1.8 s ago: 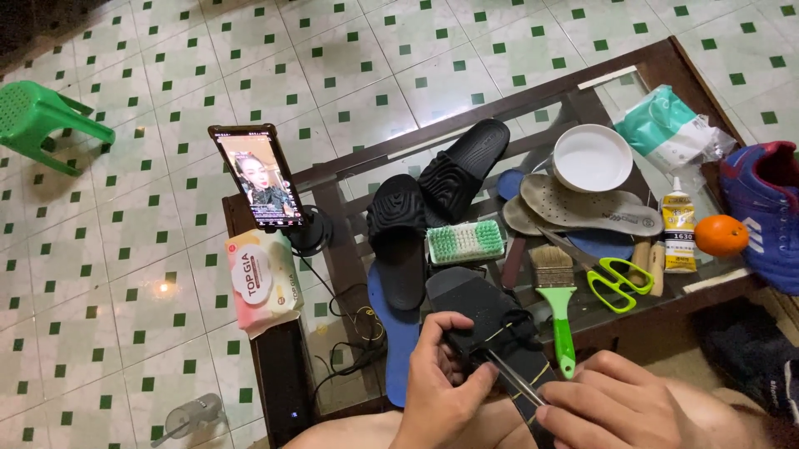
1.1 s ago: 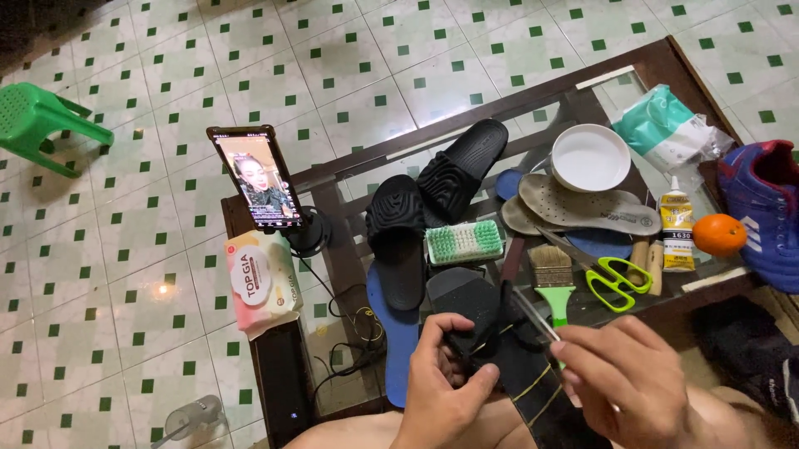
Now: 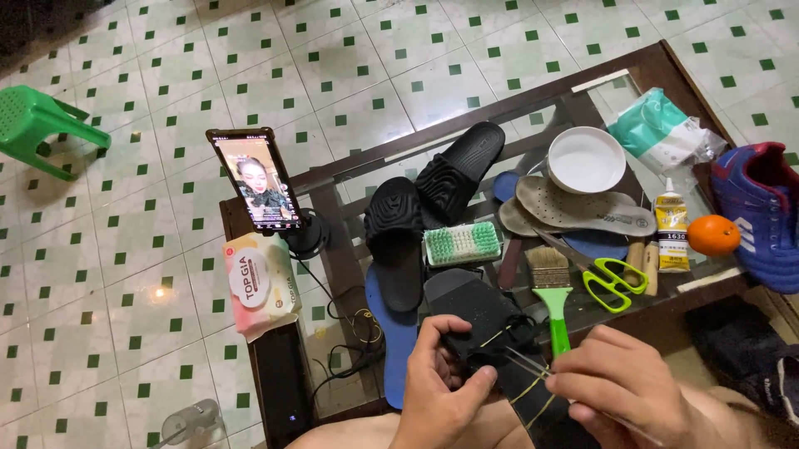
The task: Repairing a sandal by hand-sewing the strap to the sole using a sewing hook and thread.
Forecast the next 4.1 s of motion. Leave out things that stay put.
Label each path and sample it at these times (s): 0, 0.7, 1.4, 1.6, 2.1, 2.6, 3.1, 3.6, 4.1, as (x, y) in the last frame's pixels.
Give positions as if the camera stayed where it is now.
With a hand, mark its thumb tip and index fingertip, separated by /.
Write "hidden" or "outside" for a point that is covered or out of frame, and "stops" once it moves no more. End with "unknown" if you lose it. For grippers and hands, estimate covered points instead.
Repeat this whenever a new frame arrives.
black sandal wrapped with rubber bands: (508, 358) (517, 367) (520, 372) (521, 375) (518, 374) (507, 365) stops
metal tweezers: (562, 380) (550, 366) (587, 310) (586, 283) (610, 323) (540, 393) (531, 393) (537, 388) (634, 353)
left hand: (491, 366)/(471, 333) (505, 375)/(487, 341) (500, 383)/(497, 330) (501, 388)/(512, 351) (497, 379)/(501, 333) (489, 369)/(487, 323) stops
right hand: (580, 414)/(553, 382) (570, 402)/(548, 370) (585, 311)/(559, 308) (590, 271)/(564, 288) (631, 326)/(596, 319) (559, 427)/(546, 412) (559, 427)/(533, 408) (550, 431)/(549, 407) (629, 351)/(617, 332)

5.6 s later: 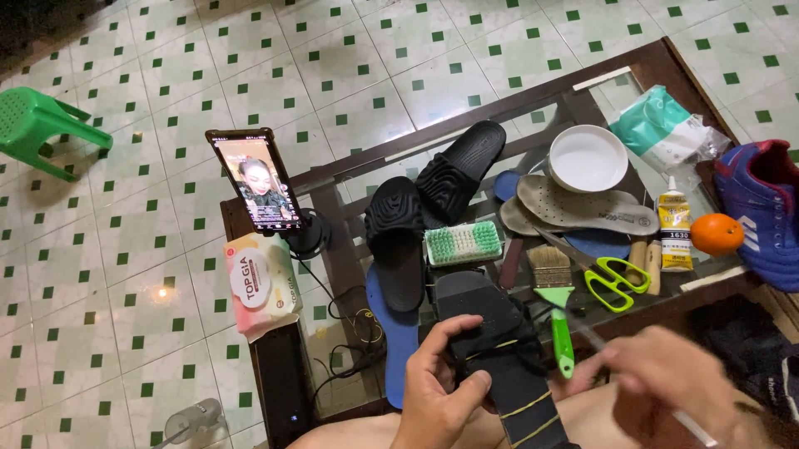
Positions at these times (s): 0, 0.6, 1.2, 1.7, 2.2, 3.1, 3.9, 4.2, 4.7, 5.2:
metal tweezers: (630, 373) (636, 398) (538, 383) (632, 379) (607, 383) (562, 390) (687, 330) (553, 382) (590, 325) (557, 317)
left hand: (484, 370)/(483, 324) (479, 367)/(476, 321) (483, 372)/(480, 325) (484, 372)/(481, 324) (482, 368)/(479, 323) (481, 371)/(480, 325) (476, 364)/(474, 320) (477, 362)/(473, 319) (474, 359)/(468, 318) (471, 356)/(462, 316)
right hand: (621, 380)/(597, 374) (702, 418)/(643, 395) (568, 422)/(539, 385) (639, 391)/(609, 365) unknown

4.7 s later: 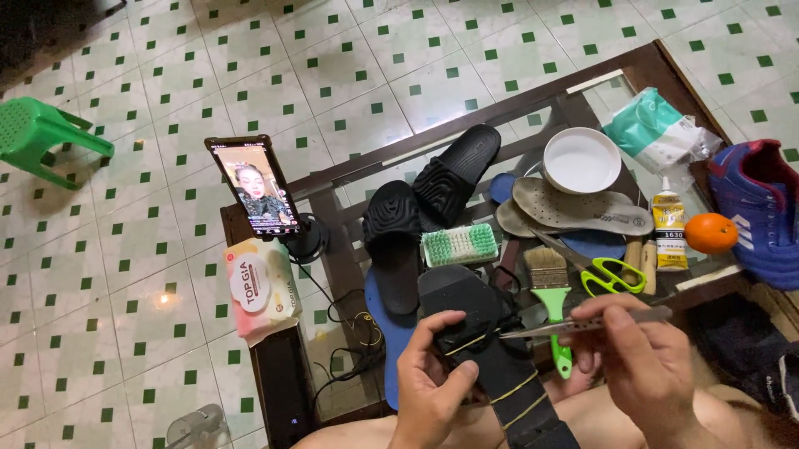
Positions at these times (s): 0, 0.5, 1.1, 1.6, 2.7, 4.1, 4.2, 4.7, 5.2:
metal tweezers: (584, 324) (551, 316) (539, 326) (580, 311) (604, 336) (560, 357) (560, 353) (568, 372) (572, 349)
left hand: (471, 360)/(464, 318) (468, 356)/(459, 317) (470, 360)/(460, 318) (465, 351)/(454, 313) (467, 358)/(426, 295) (497, 356)/(495, 333) (500, 358)/(498, 331) (503, 364)/(506, 343) (497, 375)/(509, 370)
right hand: (615, 314)/(577, 319) (590, 301)/(545, 309) (567, 299)/(541, 315) (613, 285)/(587, 301) (635, 375)/(600, 333) (584, 368)/(551, 358) (568, 360)/(538, 351) (577, 386)/(540, 364) (557, 353)/(536, 331)

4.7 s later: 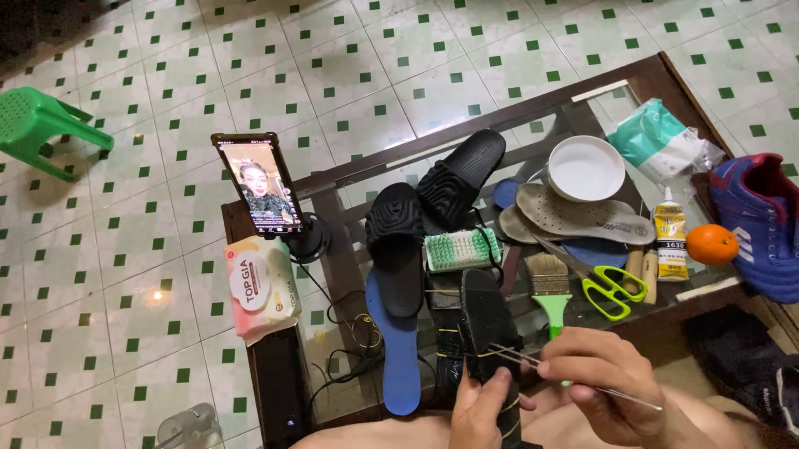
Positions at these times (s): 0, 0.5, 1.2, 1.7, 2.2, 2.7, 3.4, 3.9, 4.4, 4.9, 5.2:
black sandal wrapped with rubber bands: (492, 362) (498, 361) (444, 336) (445, 329) (467, 343) (473, 344) (454, 347) (460, 349) (466, 355) (460, 355) (460, 356)
metal tweezers: (572, 378) (575, 354) (580, 326) (563, 334) (546, 341) (538, 348) (668, 376) (582, 385) (590, 362) (528, 383) (522, 381)
left hand: (503, 369)/(506, 347) (497, 379)/(508, 375) (437, 325)/(474, 337) (425, 320)/(455, 297) (419, 340)/(463, 322) (429, 339)/(465, 317) (422, 364)/(430, 369) (425, 369)/(436, 362) (456, 360)/(493, 330) (449, 363)/(478, 328) (448, 363)/(461, 324)
right hand: (581, 392)/(543, 369) (560, 358)/(539, 336) (547, 340)/(560, 352) (548, 431)/(532, 442) (509, 331)/(504, 310) (507, 336)/(509, 324) (724, 392)/(611, 356) (553, 395)/(549, 380) (583, 369)/(551, 352) (556, 426)/(533, 386) (543, 432)/(522, 389)

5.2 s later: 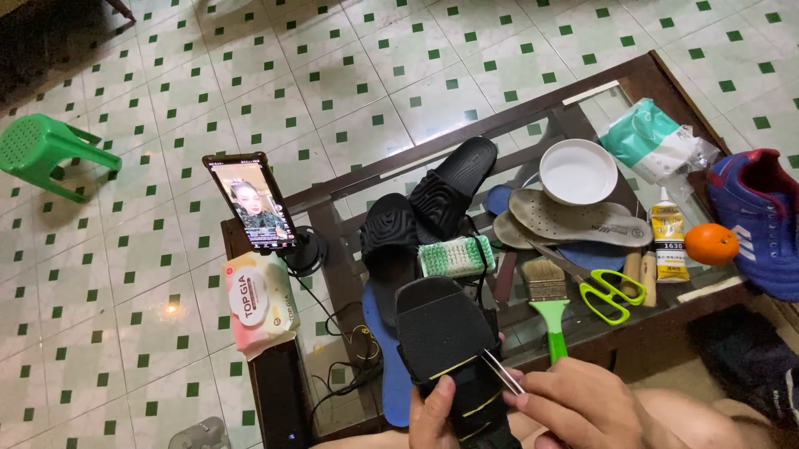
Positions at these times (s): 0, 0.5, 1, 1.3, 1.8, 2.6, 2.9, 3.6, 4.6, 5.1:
metal tweezers: (518, 392) (511, 398) (528, 371) (548, 392) (508, 385) (552, 389) (579, 377) (586, 379) (575, 357) (565, 369)
left hand: (444, 375)/(458, 334) (442, 372)/(425, 335) (435, 355)/(463, 320) (429, 368)/(452, 330) (442, 373)/(448, 339) (440, 367)/(448, 341) (453, 366)/(460, 337) (436, 357)/(452, 335) (447, 361)/(466, 344) (442, 358)/(474, 349)
right hand: (540, 444)/(518, 399) (519, 415)/(507, 406) (561, 422)/(538, 384) (572, 422)/(535, 385) (552, 441)/(515, 394) (556, 422)/(524, 390) (572, 390)/(542, 368) (604, 391)/(555, 369) (575, 362)/(533, 350) (580, 384)/(535, 363)

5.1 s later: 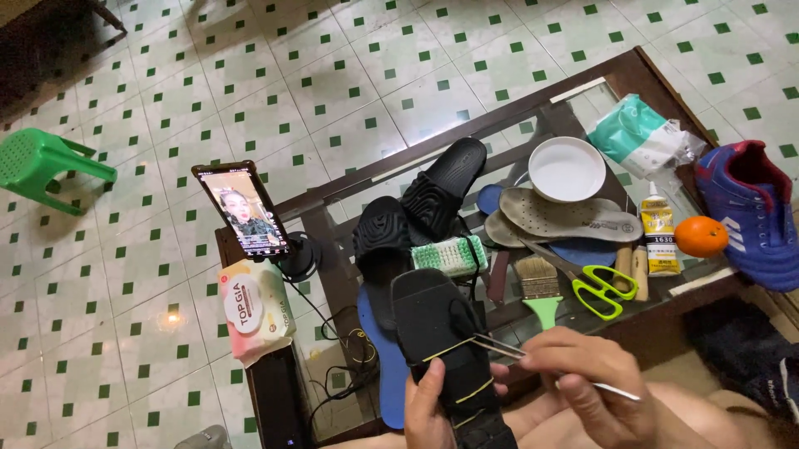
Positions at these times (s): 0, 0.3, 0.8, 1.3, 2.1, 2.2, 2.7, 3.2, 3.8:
metal tweezers: (556, 368) (541, 372) (567, 377) (592, 402) (581, 384) (574, 385) (549, 396) (580, 359) hidden
left hand: (437, 360)/(469, 350) (439, 360)/(467, 346) (437, 358)/(465, 344) (427, 359)/(448, 337) (447, 367)/(454, 338) (446, 364)/(454, 337) (443, 362)/(452, 345) (472, 366)/(436, 333) (473, 361)/(427, 324)
right hand: (571, 383)/(526, 363) (552, 387)/(509, 365) (527, 421)/(499, 416) (585, 400)/(561, 417) (599, 399)/(557, 381) (594, 403)/(552, 384) (578, 421)/(538, 391) (623, 365)/(579, 381) (521, 349)/(498, 321)

